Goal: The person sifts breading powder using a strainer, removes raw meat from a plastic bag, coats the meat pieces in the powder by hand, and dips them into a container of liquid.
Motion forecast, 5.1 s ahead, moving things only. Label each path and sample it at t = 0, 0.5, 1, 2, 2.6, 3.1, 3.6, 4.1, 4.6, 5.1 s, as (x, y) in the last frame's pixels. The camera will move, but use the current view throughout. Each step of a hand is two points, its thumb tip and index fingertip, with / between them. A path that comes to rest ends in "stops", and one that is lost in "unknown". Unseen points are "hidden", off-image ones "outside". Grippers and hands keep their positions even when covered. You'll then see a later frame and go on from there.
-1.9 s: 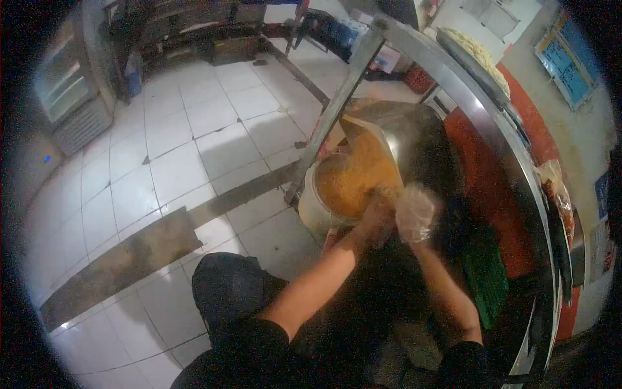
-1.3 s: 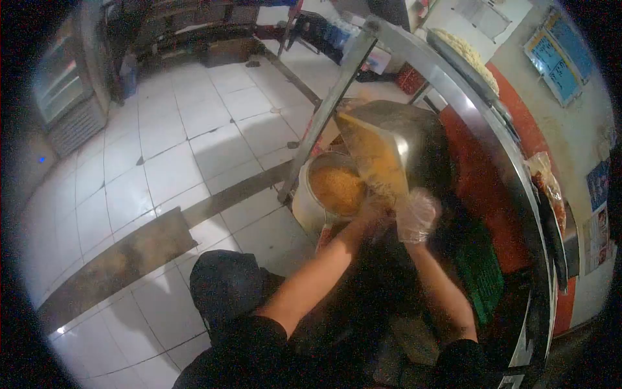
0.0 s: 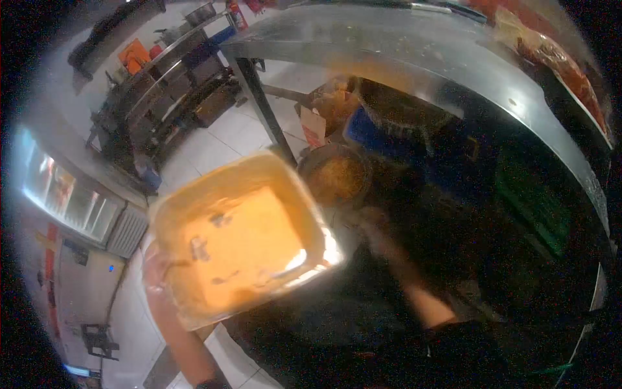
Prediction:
deep steel pan with orange breading powder: (245, 238) (177, 230) (151, 210) (591, 168) (584, 201) (596, 209) (585, 212) (585, 199) stops
round metal strainer with handle: (334, 176) (329, 167) (366, 205) hidden hidden hidden hidden (609, 200) (608, 191) (607, 179)
left hand: (171, 249)/(171, 240) (147, 260)/(146, 257) (123, 214)/(125, 215) (587, 120)/(581, 109) (591, 204)/(585, 199) (597, 191)/(590, 192) (585, 205)/(582, 204) (589, 205)/(586, 203) (594, 204)/(588, 199) (594, 203)/(587, 199)
right hand: (361, 214)/(354, 220) (331, 203)/(332, 209) (399, 256)/(398, 260) unknown

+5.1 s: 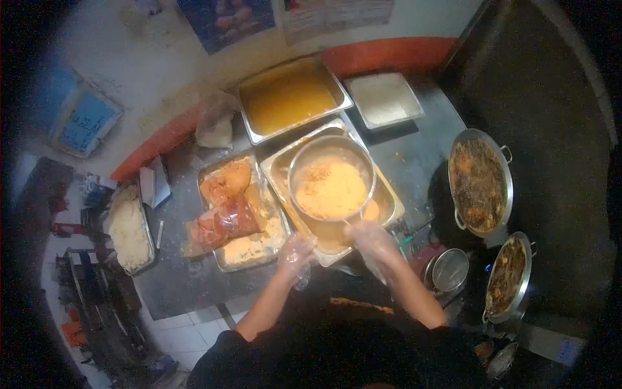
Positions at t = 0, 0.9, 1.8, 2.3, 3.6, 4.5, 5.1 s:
round metal strainer with handle: (331, 179) (351, 187) (362, 203) (355, 202) (332, 180) (336, 185) (339, 196)
left hand: (312, 242)/(309, 233) (310, 245)/(299, 228) (303, 242)/(290, 220) (295, 234)/(275, 213) (290, 240)/(293, 228) (286, 257)/(262, 222) (278, 240)/(259, 210)
right hand: (356, 234)/(356, 242) (360, 242)/(365, 248) (367, 250)/(369, 256) (359, 245)/(364, 252) (354, 243)/(358, 239) (357, 247)/(360, 249) (351, 243)/(357, 247)

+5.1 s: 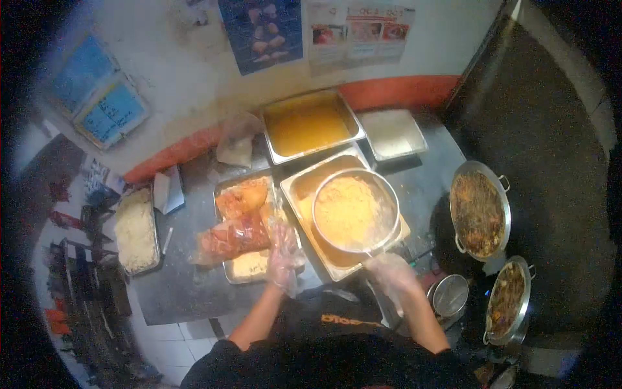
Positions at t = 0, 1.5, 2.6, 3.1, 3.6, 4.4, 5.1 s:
round metal strainer with handle: (356, 211) (356, 201) (359, 214) (356, 211) (362, 206) (371, 209) (336, 197)
left hand: (294, 251)/(277, 224) (279, 252)/(260, 218) (281, 234)/(272, 209) (287, 235)/(269, 206) (292, 238)/(280, 208) (339, 226)/(331, 194) (263, 235)/(247, 209)
right hand: (365, 253)/(369, 258) (364, 251)/(365, 252) (365, 258)/(364, 255) (361, 261)/(362, 262) (364, 261)/(359, 258) (361, 257)/(360, 265) (353, 251)/(354, 255)

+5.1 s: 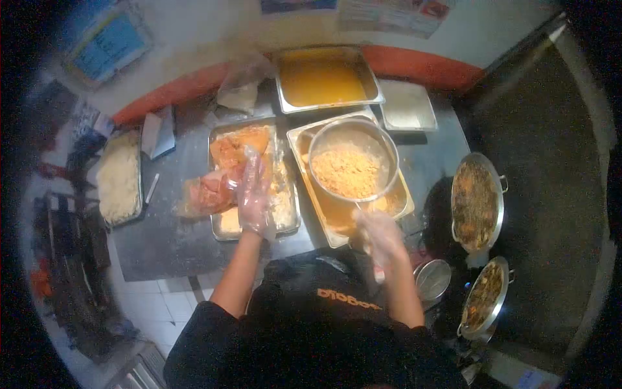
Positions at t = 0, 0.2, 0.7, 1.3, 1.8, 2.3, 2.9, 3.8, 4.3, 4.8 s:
round metal strainer with handle: (353, 159) (358, 161) (360, 166) (369, 187) (370, 186) (373, 182) (379, 182) (390, 190) (386, 189) (377, 174)
left hand: (264, 191)/(249, 159) (263, 186)/(250, 157) (273, 194)/(263, 163) (277, 200)/(265, 161) (267, 200)/(260, 166) (271, 193)/(268, 168) (252, 214)/(239, 184) (276, 264)/(250, 230) (275, 251)/(252, 214) (248, 218)/(246, 189)
right hand: (362, 222)/(361, 225) (369, 229)/(368, 229) (370, 240)/(367, 240) (367, 238)/(367, 239) (363, 243)/(365, 239) (368, 240)/(368, 242) (376, 228)/(375, 227) (394, 229)/(388, 228) (387, 231)/(383, 224) (385, 234)/(381, 226)

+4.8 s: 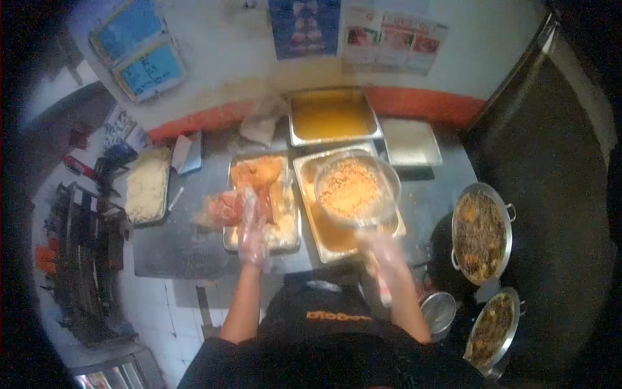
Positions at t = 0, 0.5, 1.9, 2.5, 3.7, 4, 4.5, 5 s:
round metal strainer with handle: (357, 189) (353, 178) (360, 180) (368, 191) (367, 189) (364, 184) (370, 192) (380, 197)
left hand: (250, 221)/(253, 200) (249, 221)/(253, 199) (262, 203)/(259, 177) (264, 206)/(262, 181) (277, 215)/(274, 189) (278, 220)/(274, 195) (279, 217)/(276, 192) (288, 216)/(284, 189)
right hand: (362, 240)/(362, 236) (363, 234)/(358, 227) (361, 235)/(359, 241) (361, 232)/(361, 232) (367, 233)/(364, 236) (367, 236)/(366, 236) (373, 235)/(369, 234) (379, 243)/(381, 232)

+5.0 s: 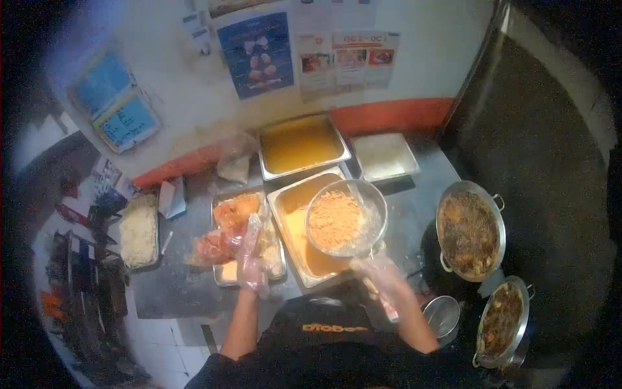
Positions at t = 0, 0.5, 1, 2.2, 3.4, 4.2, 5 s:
round metal strainer with handle: (346, 218) (342, 218) (339, 222) (185, 346) (207, 296) hidden hidden
left hand: (264, 248)/(256, 224) (255, 260)/(248, 239) (249, 291)/(239, 268) outside outside outside (165, 349)/(160, 342)
right hand: (351, 262)/(354, 251) (346, 254)/(347, 253) (350, 263)/(350, 265) (202, 359)/(207, 359) (225, 311)/(227, 307) (208, 334)/(212, 327) (127, 335)/(132, 305)

